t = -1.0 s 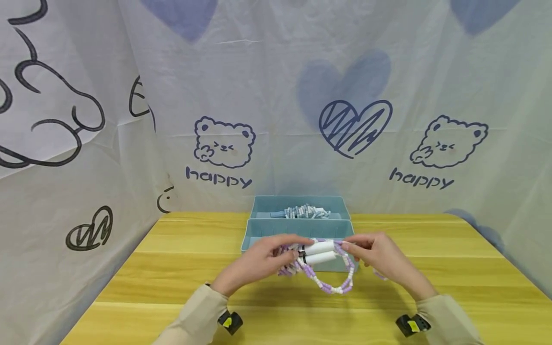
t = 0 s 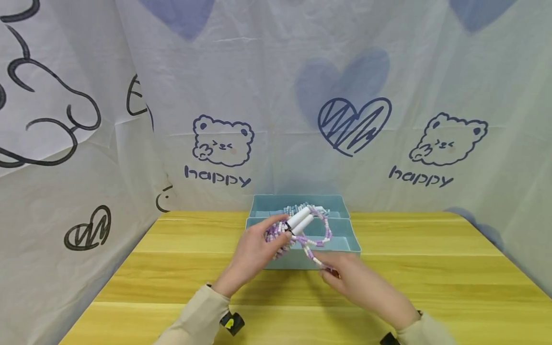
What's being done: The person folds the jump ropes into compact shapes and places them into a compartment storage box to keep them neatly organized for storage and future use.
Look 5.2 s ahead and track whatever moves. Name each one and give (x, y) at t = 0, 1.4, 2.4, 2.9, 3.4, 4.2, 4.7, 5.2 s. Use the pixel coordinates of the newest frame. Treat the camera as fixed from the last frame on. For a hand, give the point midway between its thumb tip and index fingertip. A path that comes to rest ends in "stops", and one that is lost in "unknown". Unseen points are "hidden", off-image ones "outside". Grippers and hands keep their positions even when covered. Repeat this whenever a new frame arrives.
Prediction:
purple and white beaded jump rope: (283, 233) (311, 277) (302, 243) (296, 259) (289, 255) (289, 259) (304, 265) (312, 260)
left hand: (288, 222) (315, 266) (300, 230) (296, 238) (292, 236) (295, 245) (312, 249) (310, 239)
right hand: (307, 261) (326, 240) (328, 232) (320, 235) (320, 244) (309, 254) (318, 252) (327, 246)

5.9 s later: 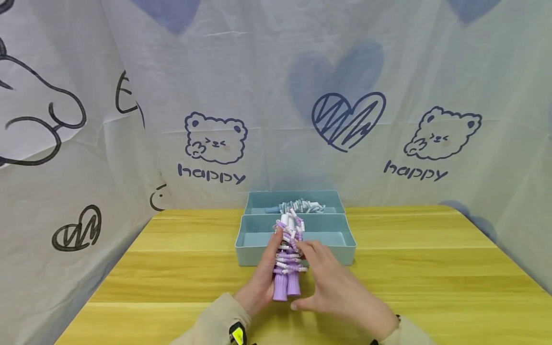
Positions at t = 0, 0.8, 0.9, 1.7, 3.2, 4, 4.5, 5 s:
purple and white beaded jump rope: (289, 256) (303, 239) (307, 236) (293, 245) (269, 271) (280, 282) (288, 246) (283, 227)
left hand: (285, 227) (300, 235) (309, 243) (288, 231) (268, 270) (278, 277) (285, 240) (282, 221)
right hand: (290, 268) (305, 249) (308, 245) (291, 262) (322, 214) unknown

